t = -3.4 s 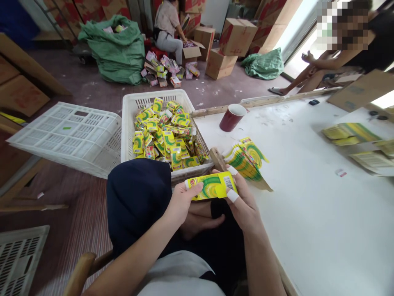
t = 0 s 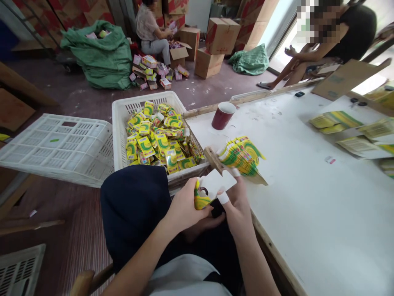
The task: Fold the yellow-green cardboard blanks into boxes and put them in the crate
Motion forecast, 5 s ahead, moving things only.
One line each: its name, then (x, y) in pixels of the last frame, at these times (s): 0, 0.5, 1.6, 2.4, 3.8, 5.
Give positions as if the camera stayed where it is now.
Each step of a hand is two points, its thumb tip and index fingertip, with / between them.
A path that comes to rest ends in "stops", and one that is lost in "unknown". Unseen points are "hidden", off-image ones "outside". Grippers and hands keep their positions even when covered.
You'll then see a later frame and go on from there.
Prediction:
yellow-green cardboard box: (208, 190) (205, 198) (170, 145) hidden hidden hidden
yellow-green cardboard box: hidden hidden (249, 154) (180, 182) (212, 197) (202, 192)
left hand: (209, 207)/(205, 185) (206, 208)/(205, 181) (190, 170)/(165, 149) (182, 172)/(187, 176) (208, 210)/(211, 188) (202, 204)/(199, 185)
right hand: (217, 190)/(223, 170) (204, 199)/(200, 180) (252, 166)/(264, 153) (184, 207)/(191, 190) (207, 195)/(205, 174) (209, 201)/(205, 193)

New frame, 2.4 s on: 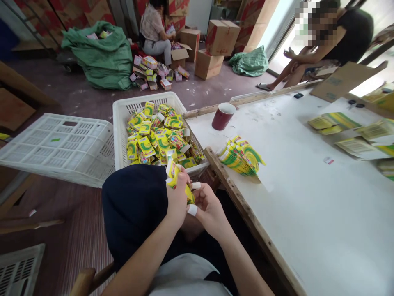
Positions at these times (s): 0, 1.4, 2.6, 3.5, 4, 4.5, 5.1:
yellow-green cardboard box: (179, 181) (211, 195) (201, 190) (172, 138) stops
yellow-green cardboard box: hidden hidden hidden (248, 155) (213, 169) (188, 184) (201, 179)
left hand: (182, 171)/(186, 175) (207, 208)/(210, 187) (201, 203)/(198, 183) (192, 173)/(171, 151) (210, 187)/(204, 169) unknown
right hand: (183, 205)/(190, 188) (206, 194)/(204, 173) (208, 199)/(204, 192) (252, 169)/(261, 160) (221, 187)/(231, 172) (193, 203)/(200, 184) (218, 187)/(210, 187)

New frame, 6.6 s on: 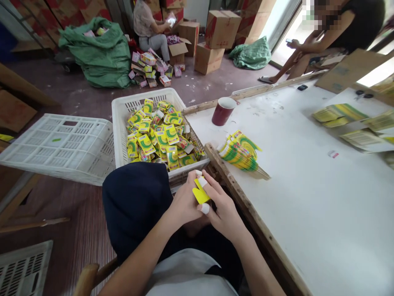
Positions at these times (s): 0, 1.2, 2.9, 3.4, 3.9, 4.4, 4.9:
yellow-green cardboard box: (201, 191) (206, 180) (172, 133) (163, 132) stops
yellow-green cardboard box: hidden hidden (249, 146) (241, 147) (192, 177) (201, 188) (206, 183)
left hand: (208, 203)/(206, 182) (204, 185)/(189, 172) (179, 151)/(165, 139) (207, 178)/(199, 166) (195, 171)/(192, 167) (210, 202)/(195, 164) (210, 200)/(201, 173)
right hand: (200, 201)/(197, 177) (216, 186)/(213, 181) (258, 159)/(262, 151) (243, 165)/(254, 159) (196, 195)/(203, 186) (220, 189)/(208, 195) (216, 191)/(203, 183)

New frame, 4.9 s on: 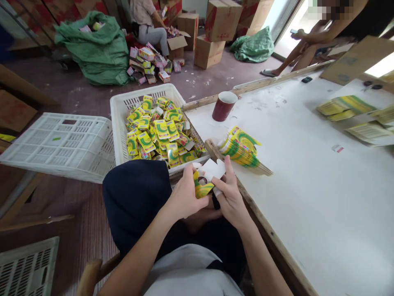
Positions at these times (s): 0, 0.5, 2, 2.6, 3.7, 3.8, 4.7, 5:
yellow-green cardboard box: (206, 180) (209, 183) (206, 188) (203, 182) (144, 139) stops
yellow-green cardboard box: hidden hidden hidden hidden (247, 142) (247, 142) (207, 160) (179, 177)
left hand: (210, 196)/(201, 170) (205, 197)/(204, 180) (201, 201)/(208, 186) (202, 179)/(189, 169) (195, 162)/(187, 148) (199, 170)/(193, 159) (208, 173)/(207, 163) (168, 161)/(183, 165)
right hand: (216, 188)/(203, 180) (212, 181)/(200, 176) (211, 196)/(204, 190) (211, 191)/(211, 188) (259, 156)/(260, 147) (258, 152)/(262, 143) (219, 174)/(230, 165) (186, 201)/(192, 186)

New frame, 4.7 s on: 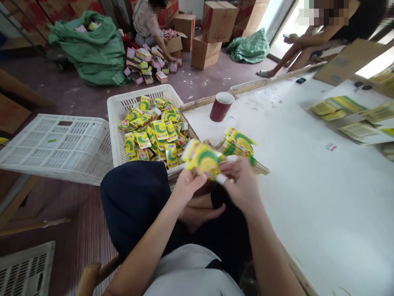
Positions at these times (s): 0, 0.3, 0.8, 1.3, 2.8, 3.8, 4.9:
yellow-green cardboard box: (205, 160) (178, 177) (199, 171) (207, 176) stops
left hand: (207, 173)/(206, 163) (166, 162)/(181, 166) (189, 167)/(187, 162) (213, 193)/(202, 171) (203, 193)/(201, 175) (205, 192)/(202, 172) (210, 191)/(200, 168)
right hand: (217, 174)/(228, 165) (185, 202)/(190, 186) (218, 178)/(211, 178) (216, 181)/(230, 156) (210, 187)/(203, 181) (212, 188)/(206, 179) (218, 186)/(210, 179)

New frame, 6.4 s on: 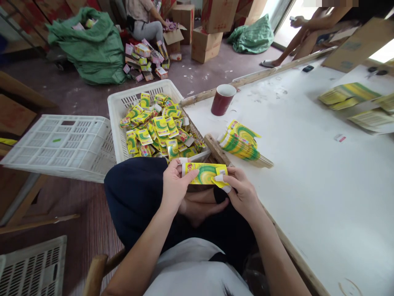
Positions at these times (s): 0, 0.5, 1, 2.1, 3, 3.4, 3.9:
yellow-green cardboard box: (205, 173) (203, 172) (205, 171) (211, 174) (209, 171) (160, 126) (160, 126)
yellow-green cardboard box: hidden hidden hidden hidden hidden (240, 135) (222, 146)
left hand: (202, 171)/(189, 162) (203, 171)/(190, 163) (203, 171)/(192, 164) (205, 184)/(204, 167) (201, 180)/(199, 161) (206, 168)/(191, 145) (212, 176)/(204, 160)
right hand: (223, 182)/(214, 178) (224, 181)/(213, 176) (219, 180)/(216, 171) (220, 176)/(219, 165) (224, 167)/(218, 162) (248, 147)/(249, 140) (222, 164)/(237, 149)

